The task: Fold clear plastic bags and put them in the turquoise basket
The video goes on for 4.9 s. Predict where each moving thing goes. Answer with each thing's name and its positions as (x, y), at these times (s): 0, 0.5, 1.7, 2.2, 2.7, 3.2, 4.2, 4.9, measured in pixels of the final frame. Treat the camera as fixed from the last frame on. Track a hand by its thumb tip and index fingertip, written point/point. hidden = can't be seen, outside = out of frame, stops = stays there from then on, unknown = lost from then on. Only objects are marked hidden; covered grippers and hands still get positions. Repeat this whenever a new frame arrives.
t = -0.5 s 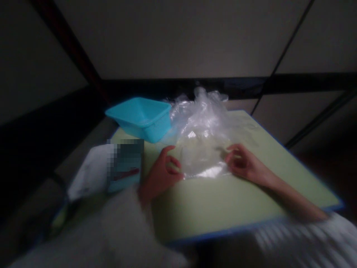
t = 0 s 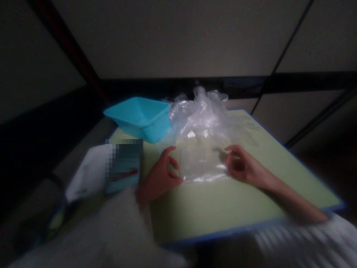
clear plastic bag: (202, 162) (201, 165) (201, 164) (201, 164) (203, 164) (203, 165) (203, 165) (203, 179)
left hand: (183, 181)/(177, 151) (189, 183)/(192, 160) (205, 209)/(203, 172) (205, 217)/(207, 178) (194, 201)/(199, 167) (186, 186)/(191, 166) (184, 181)/(189, 175) (179, 166)/(173, 171)
right hand: (228, 173)/(226, 154) (222, 179)/(214, 165) (218, 209)/(204, 171) (218, 210)/(204, 175) (224, 192)/(214, 173) (230, 179)/(223, 177) (229, 184)/(223, 182) (236, 161)/(235, 166)

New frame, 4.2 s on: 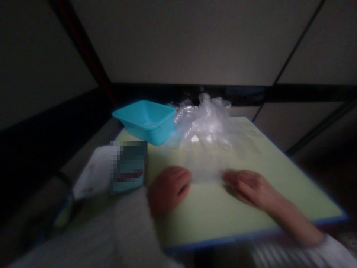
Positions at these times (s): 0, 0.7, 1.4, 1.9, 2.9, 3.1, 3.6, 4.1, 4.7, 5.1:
clear plastic bag: (206, 170) (208, 182) (204, 172) (207, 168) (204, 192) stops
left hand: (187, 185)/(192, 179) (185, 169)/(178, 173) (177, 162)/(170, 151) (180, 168)/(177, 157) (181, 169)/(180, 159) (180, 169)/(181, 160) (183, 169)/(181, 161) (185, 174)/(183, 164) (187, 176)/(186, 164) (187, 176)/(187, 164)
right hand: (232, 190)/(226, 187) (241, 167)/(239, 171) (222, 154)/(226, 156) (227, 156)/(231, 153) (226, 198)/(209, 163) (229, 216)/(208, 168) (226, 205)/(209, 168) (228, 194)/(226, 198) (237, 219)/(233, 222) (240, 214)/(229, 211)

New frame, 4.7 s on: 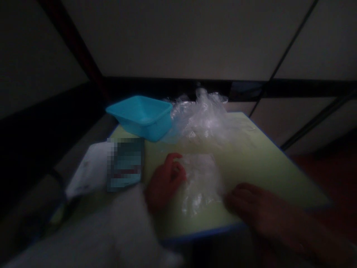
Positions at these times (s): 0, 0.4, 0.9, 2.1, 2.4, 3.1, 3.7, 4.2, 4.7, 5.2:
clear plastic bag: (201, 184) (201, 184) (200, 183) (201, 170) (200, 166) (199, 164) (200, 161) (200, 160) (201, 162) (197, 161)
left hand: (184, 171)/(184, 159) (184, 171)/(184, 160) (183, 173)/(184, 162) (181, 169)/(182, 161) (179, 167)/(182, 164) (181, 165)/(178, 158) (176, 164)/(173, 154) (177, 165)/(175, 153) (190, 181)/(195, 180) (198, 191)/(206, 174)
right hand: (233, 211)/(230, 213) (236, 206)/(226, 204) (232, 200)/(220, 194) (222, 171)/(227, 178) (214, 162)/(222, 169) (216, 157)/(216, 150) (218, 156)/(216, 149) (223, 154)/(218, 146) (223, 155)/(215, 146) (219, 161)/(218, 157)

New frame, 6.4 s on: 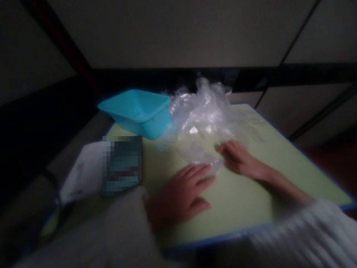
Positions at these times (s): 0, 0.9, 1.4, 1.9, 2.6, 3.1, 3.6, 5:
left hand: (209, 207)/(217, 181) (202, 191)/(211, 174) (183, 164)/(186, 152) (189, 174)/(194, 169) (196, 186)/(204, 186) (194, 186)/(202, 178) (195, 181)/(199, 177) (192, 163)/(190, 144)
right hand: (226, 161)/(220, 154) (221, 160)/(219, 153) (221, 159)/(220, 156) (222, 164)/(228, 171) (222, 174)/(226, 178) (221, 176)/(217, 178) (221, 175)/(215, 176) (213, 168)/(207, 153)

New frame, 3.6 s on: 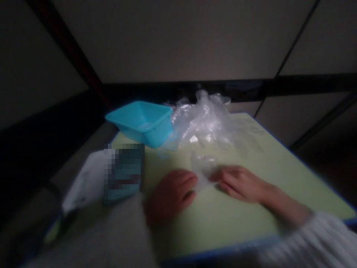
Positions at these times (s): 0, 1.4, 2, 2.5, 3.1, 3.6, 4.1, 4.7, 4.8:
clear plastic bag: (204, 171) (202, 166) stops
left hand: (195, 190)/(198, 186) (192, 172)/(190, 153) (192, 170)/(192, 156) (202, 184)/(205, 163) (202, 185)/(203, 166) (199, 183)/(203, 165) (197, 183)/(201, 159) (179, 162)/(181, 155) (181, 165)/(187, 159)
right hand: (220, 184)/(214, 186) (212, 177)/(206, 162) (206, 193)/(203, 162) (205, 195)/(202, 162) unknown

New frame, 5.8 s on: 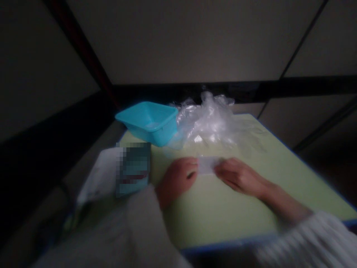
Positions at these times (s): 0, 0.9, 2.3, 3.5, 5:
left hand: (195, 172)/(201, 170) (192, 177)/(203, 165) (192, 163)/(189, 161) (195, 168)/(194, 153) (194, 166)/(196, 158)
right hand: (220, 180)/(215, 179) (219, 175)/(216, 175) (207, 157)/(207, 157) (205, 164)/(200, 151) (205, 164)/(201, 156)

